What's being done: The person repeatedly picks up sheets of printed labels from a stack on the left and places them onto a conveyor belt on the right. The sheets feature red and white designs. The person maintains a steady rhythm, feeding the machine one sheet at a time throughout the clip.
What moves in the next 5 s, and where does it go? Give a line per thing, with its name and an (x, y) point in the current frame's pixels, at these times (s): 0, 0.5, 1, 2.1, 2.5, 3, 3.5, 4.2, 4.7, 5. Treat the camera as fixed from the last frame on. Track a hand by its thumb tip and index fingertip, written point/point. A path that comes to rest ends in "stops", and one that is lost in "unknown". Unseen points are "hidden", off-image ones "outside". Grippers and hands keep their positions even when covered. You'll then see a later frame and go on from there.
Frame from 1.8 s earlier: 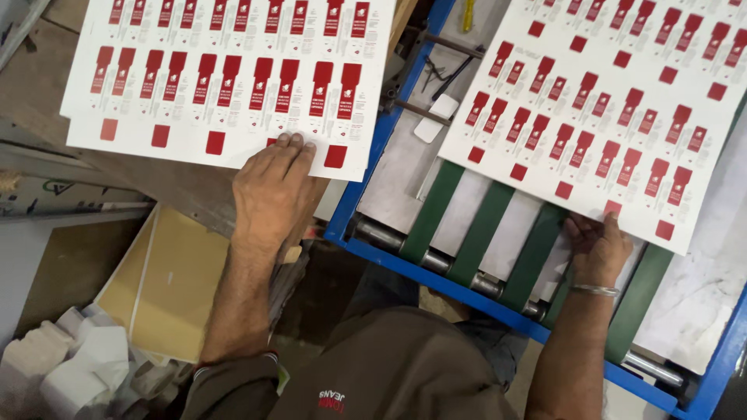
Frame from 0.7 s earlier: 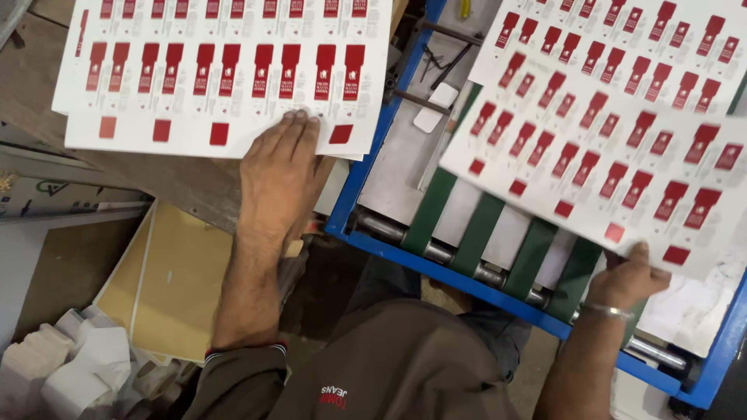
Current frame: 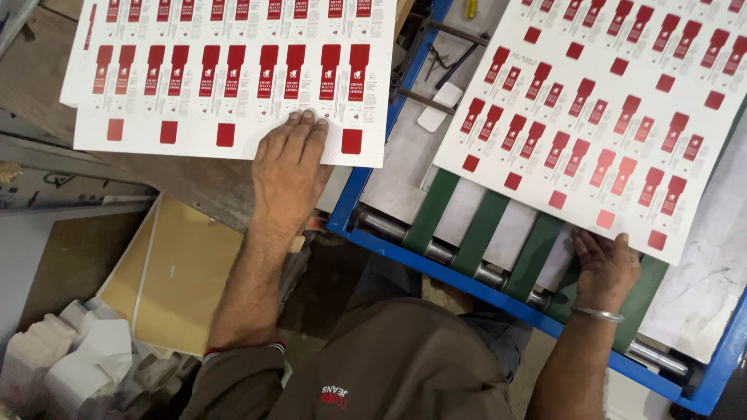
white sheet with red labels: (588, 146) (638, 48) (638, 48) (638, 48) (638, 48) hidden hidden hidden hidden hidden
white sheet with red labels: (233, 56) (345, 120) (561, 160) (604, 138) (604, 138) (604, 138) (604, 138) (604, 138) hidden hidden
white sheet with red labels: hidden (132, 45) (132, 45) (223, 36) (372, 94) (594, 163) (587, 192) outside stops
white sheet with red labels: hidden hidden hidden hidden (131, 65) (131, 65) (237, 51) (221, 47) (538, 188) (603, 181)
white sheet with red labels: hidden hidden hidden hidden hidden hidden hidden hidden (218, 26) (240, 32)
left hand: (328, 154)/(320, 126) (432, 224)/(442, 190) (339, 147)/(311, 96) (301, 129)/(302, 97) (462, 210)/(467, 173) (356, 131)/(344, 77) (333, 130)/(336, 99) (299, 96)/(303, 64) (368, 16)/outside outside
right hand: (627, 237)/(620, 229) (471, 231)/(466, 200) (615, 245)/(635, 228) (603, 239)/(593, 233) (504, 209)/(501, 174) (659, 261)/(674, 252) (633, 279)/(643, 278) (583, 247)/(572, 231) (601, 255)/(643, 223) (639, 266)/(671, 248)

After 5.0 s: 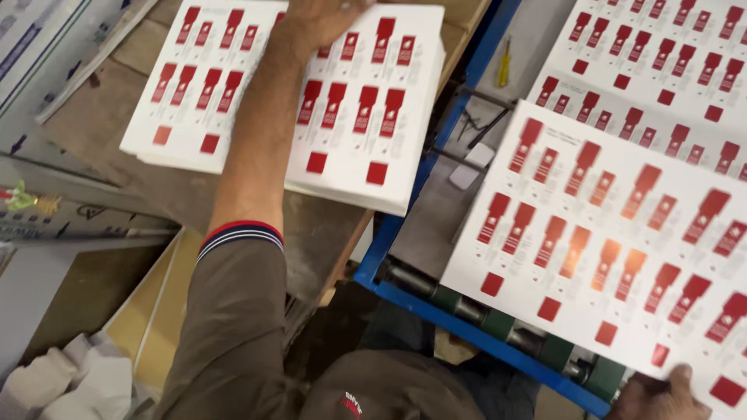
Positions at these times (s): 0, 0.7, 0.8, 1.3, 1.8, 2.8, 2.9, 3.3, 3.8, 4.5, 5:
white sheet with red labels: (619, 251) (638, 242) (633, 235) (629, 223) (686, 182) (686, 182) (686, 182) (686, 182) hidden hidden hidden
white sheet with red labels: (286, 91) (294, 99) (284, 98) (269, 107) (259, 129) (278, 169) (325, 203) (602, 264) (660, 204) (723, 144) (723, 144)
white sheet with red labels: hidden hidden hidden hidden hidden hidden (169, 146) (169, 146) (308, 133) (355, 146) (638, 217)
white sheet with red labels: hidden hidden hidden hidden hidden hidden hidden hidden hidden (209, 103) (291, 114)
left hand: (375, 3)/(362, 6) (368, 24)/(350, 27) (374, 52)/(353, 36) (322, 195)/(325, 168) (324, 199)/(329, 180) (311, 183)/(315, 172) (359, 234)/(363, 213) (429, 298)/(424, 248) (336, 226)/(346, 193) (370, 250)/(383, 208) (351, 221)/(356, 182)
right hand: (674, 344)/(713, 327) (689, 345)/(712, 335) (683, 341)/(709, 342) (675, 301)/(692, 281) (664, 315)/(656, 305) (566, 320)/(552, 297) (530, 327)/(523, 292) (624, 288)/(643, 270) (702, 296)/(719, 299) (544, 280)/(537, 260) (667, 295)/(680, 287)

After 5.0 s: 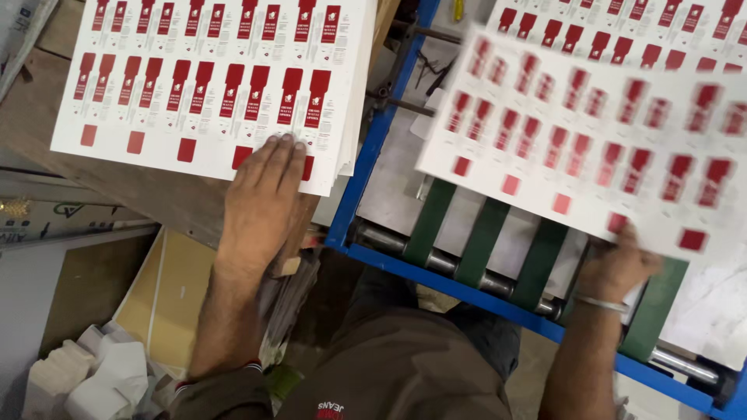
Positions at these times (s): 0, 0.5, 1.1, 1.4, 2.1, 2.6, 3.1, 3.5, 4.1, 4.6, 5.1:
white sheet with red labels: (595, 146) (594, 150) (629, 37) (629, 37) (629, 37) (629, 37) (629, 37) hidden hidden hidden hidden
white sheet with red labels: (210, 76) (216, 82) (212, 92) (308, 126) (568, 177) (569, 172) (664, 224) stops
white sheet with red labels: hidden hidden hidden (111, 89) (212, 83) (201, 90) (186, 98) (178, 103) (170, 112) (328, 160) (626, 130)
white sheet with red labels: hidden hidden hidden hidden hidden hidden hidden hidden hidden (63, 110) (202, 74)
left hand: (303, 185)/(299, 144) (295, 191)/(301, 158) (263, 190)/(262, 153) (409, 222)/(416, 186) (302, 176)/(297, 152) (308, 166)/(284, 136) (281, 155)/(264, 134) (272, 167)/(261, 155) (262, 169)/(256, 155) (408, 231)/(410, 195) (293, 183)/(266, 129)
right hand: (628, 220)/(641, 211) (629, 224)/(640, 209) (526, 222)/(518, 211) (449, 240)/(444, 199) (636, 259)/(653, 245) (636, 251)/(630, 237) (575, 309)/(577, 296) (578, 314)/(581, 300) (575, 310)/(576, 297) (488, 284)/(482, 241) (691, 208)/(719, 201)

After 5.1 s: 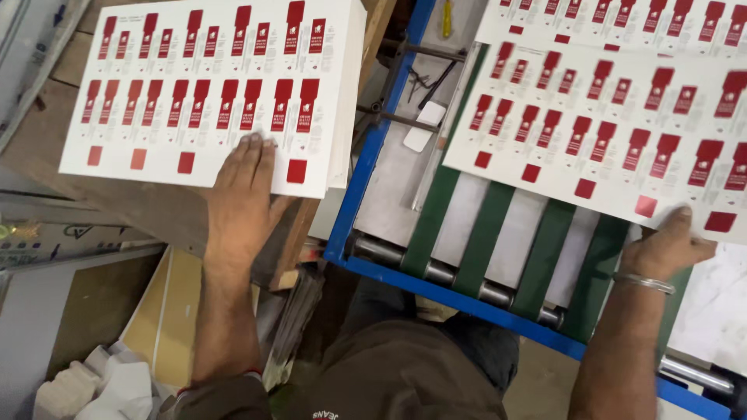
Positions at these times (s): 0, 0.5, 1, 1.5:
white sheet with red labels: (607, 134) (593, 104) (582, 48) (582, 48)
white sheet with red labels: (210, 93) (225, 98) (289, 107) (573, 145)
white sheet with red labels: hidden hidden (113, 86) (202, 88)
left hand: (293, 191)/(267, 142) (288, 206)/(281, 163) (360, 221)/(366, 182) (295, 187)/(290, 151)
right hand: (677, 206)/(704, 199) (678, 173)/(691, 152) (452, 227)/(450, 199) (637, 221)/(660, 210)

